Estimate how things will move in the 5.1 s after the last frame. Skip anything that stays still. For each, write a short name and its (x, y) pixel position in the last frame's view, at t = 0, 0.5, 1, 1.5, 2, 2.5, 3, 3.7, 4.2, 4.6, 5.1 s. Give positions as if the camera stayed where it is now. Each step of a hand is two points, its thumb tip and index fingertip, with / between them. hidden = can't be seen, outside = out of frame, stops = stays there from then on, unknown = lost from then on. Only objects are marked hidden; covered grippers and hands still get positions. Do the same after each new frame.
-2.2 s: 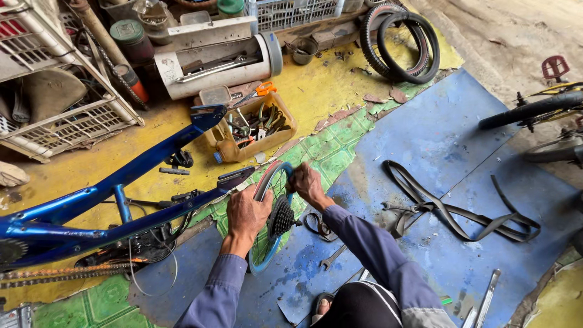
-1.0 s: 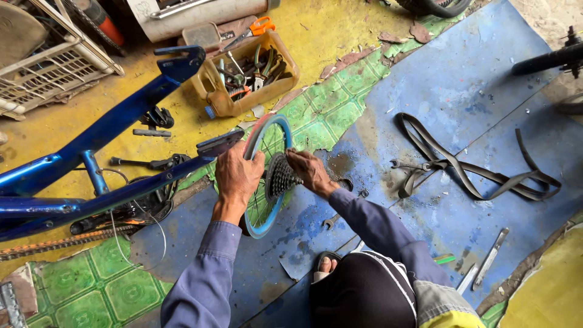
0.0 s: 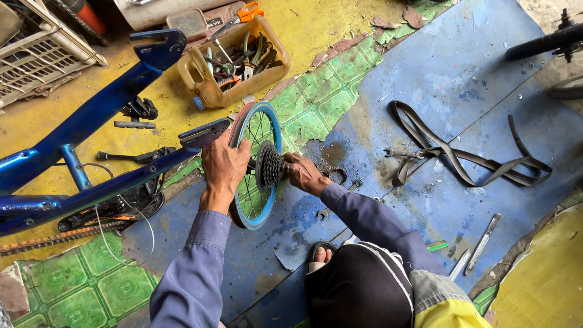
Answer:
small brown scrubbing rag: hidden hidden hidden hidden hidden (270, 225) (268, 228) (259, 231) (267, 231) (263, 234) (256, 228)
left hand: (244, 138)/(238, 135) (246, 138)/(241, 133) (250, 140)/(240, 138) (258, 143)/(247, 145) (258, 144)/(248, 145) (258, 143)/(248, 145) (263, 143)/(252, 146) (258, 150)/(250, 154) (260, 151)/(251, 153) (255, 150)/(245, 153) (254, 153)/(244, 157)
right hand: (286, 170)/(280, 168) (284, 177)/(278, 177) (275, 193)/(266, 189) (272, 200)/(263, 196) (270, 209)/(262, 207) (273, 218)/(263, 216) (266, 222)/(259, 220) (257, 223)/(252, 220) (261, 216)/(263, 223) (256, 228)/(257, 227) (253, 227)/(252, 227)

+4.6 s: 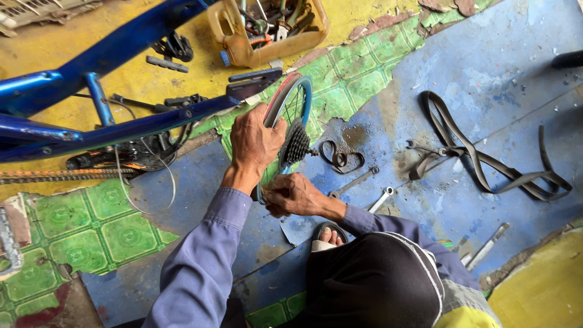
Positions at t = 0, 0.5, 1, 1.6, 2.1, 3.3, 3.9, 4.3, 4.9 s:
small brown scrubbing rag: (275, 205) (270, 198) (270, 195) (274, 187) (289, 150) (305, 128) (311, 127) (311, 124) (307, 127)
left hand: (282, 116)/(271, 118) (281, 120)/(269, 122) (278, 115)/(266, 117) (263, 103)/(269, 124) (271, 102)/(277, 122) (282, 106)/(280, 124) (297, 110)/(293, 127) (296, 107)/(293, 126) (294, 106)/(292, 123)
right hand: (268, 198)/(270, 197) (267, 196)/(266, 196) (261, 174)/(267, 187) (270, 171)/(268, 179) (288, 125)/(280, 127) (313, 104)/(311, 106) (321, 101)/(314, 101) (322, 101)/(317, 101) (315, 106)/(307, 104)

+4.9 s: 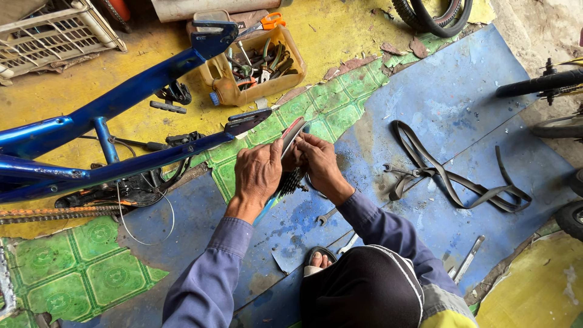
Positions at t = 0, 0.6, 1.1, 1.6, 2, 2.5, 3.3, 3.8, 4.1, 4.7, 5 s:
small blue-rimmed bicycle wheel with sprockets: (282, 173) (275, 170) (274, 172) (273, 172) (274, 172) (275, 170) (273, 168) (275, 166) (272, 166) stops
small brown scrubbing rag: (292, 158) (281, 187) (286, 171) (297, 153) (295, 141) (298, 147) stops
left hand: (280, 140)/(278, 155) (269, 138)/(268, 156) (267, 138)/(266, 154) (264, 140)/(263, 157) (263, 136)/(262, 153) (267, 133)/(266, 150) (265, 131)/(263, 150) (265, 125)/(264, 146) (261, 125)/(261, 149) (261, 130)/(259, 148) (259, 131)/(258, 150)
right hand: (298, 138)/(291, 137) (276, 166)/(273, 169) (293, 151)/(287, 151) (308, 138)/(302, 135) (292, 129)/(300, 125) (293, 132)/(299, 129) (289, 137)/(289, 139) (290, 128)/(290, 128) (286, 133)/(287, 132) (289, 140)/(284, 129) (297, 144)/(292, 137)

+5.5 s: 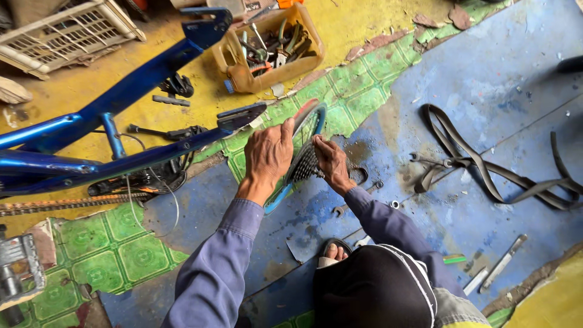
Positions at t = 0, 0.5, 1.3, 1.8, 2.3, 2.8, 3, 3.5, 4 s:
small brown scrubbing rag: (318, 150) (306, 173) (286, 211) (283, 228) (297, 163) (300, 102) hidden hidden hidden
left hand: (289, 119)/(287, 140) (289, 115)/(287, 134) (290, 116)/(288, 135) (291, 118)/(289, 138) (283, 117)/(285, 131) (298, 119)/(295, 134) (301, 121)/(297, 137) (291, 120)/(289, 136) (291, 119)/(289, 135)
right hand: (313, 145)/(312, 134) (310, 167)/(309, 150) (283, 211)/(283, 208) (274, 220)/(272, 218) (298, 140)/(291, 146) (301, 100)/(296, 95) (294, 99)/(298, 99) (292, 103)/(285, 93) (292, 102)/(285, 92)

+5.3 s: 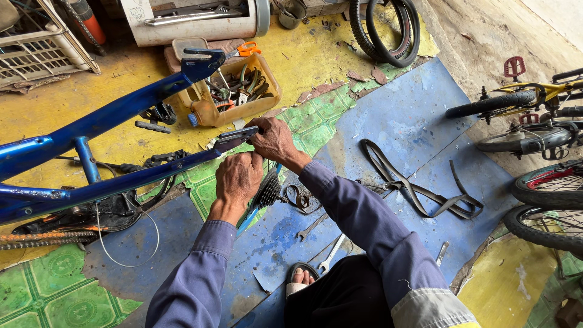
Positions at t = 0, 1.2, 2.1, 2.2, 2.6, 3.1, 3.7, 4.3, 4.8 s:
small blue-rimmed bicycle wheel with sprockets: (262, 185) (262, 186) (253, 190) (253, 189) (256, 190) (256, 188) stops
small brown scrubbing rag: hidden (295, 145) (272, 195) (270, 201) (261, 221) (254, 234) (243, 249) (252, 201) (255, 202)
left hand: (258, 150)/(253, 166) (257, 147)/(253, 166) (257, 144)/(250, 165) (256, 146)/(250, 165) (255, 149)/(250, 168) (252, 148)/(248, 167) (248, 147)/(244, 168) (240, 148)/(240, 163) (244, 151)/(246, 171)
right hand: (255, 133)/(247, 129) (292, 141)/(293, 141) (278, 189)/(267, 188) (270, 200)/(261, 199) (254, 219)/(249, 218) (246, 226)/(247, 229) (233, 236)/(233, 242) (256, 175)/(250, 180) (252, 178)/(247, 181)

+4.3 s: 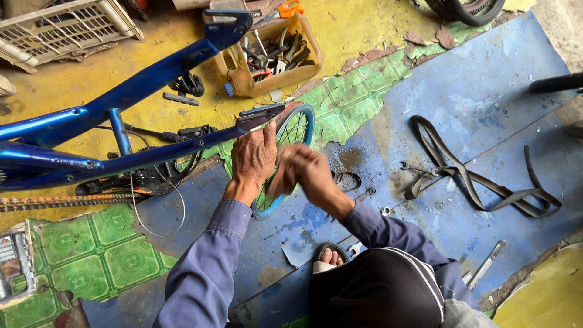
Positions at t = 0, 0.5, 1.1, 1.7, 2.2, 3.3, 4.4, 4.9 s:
small blue-rimmed bicycle wheel with sprockets: (281, 161) (286, 161) (298, 161) (284, 162) (288, 129) (277, 102) stops
small brown scrubbing rag: (282, 178) (286, 179) (303, 225) (341, 194) (313, 115) (316, 103) (269, 190) (284, 164)
thin dark rubber rim strip: (347, 180) (347, 180) (347, 180) (347, 180) (347, 180) (347, 180) (323, 178) (360, 94)
left hand: (272, 122)/(272, 137) (277, 125)/(278, 146) (308, 153)/(296, 150) (285, 148)/(279, 136) (279, 129)/(265, 104) (268, 167)/(252, 151) (275, 174)/(267, 180) (298, 165)/(287, 165)
right hand: (288, 151)/(282, 156) (284, 155)/(278, 157) (299, 219)/(295, 224) (323, 174)/(327, 169) (307, 114)/(300, 102) (317, 75)/(317, 78) (333, 175)/(331, 174) (376, 112)/(372, 105)

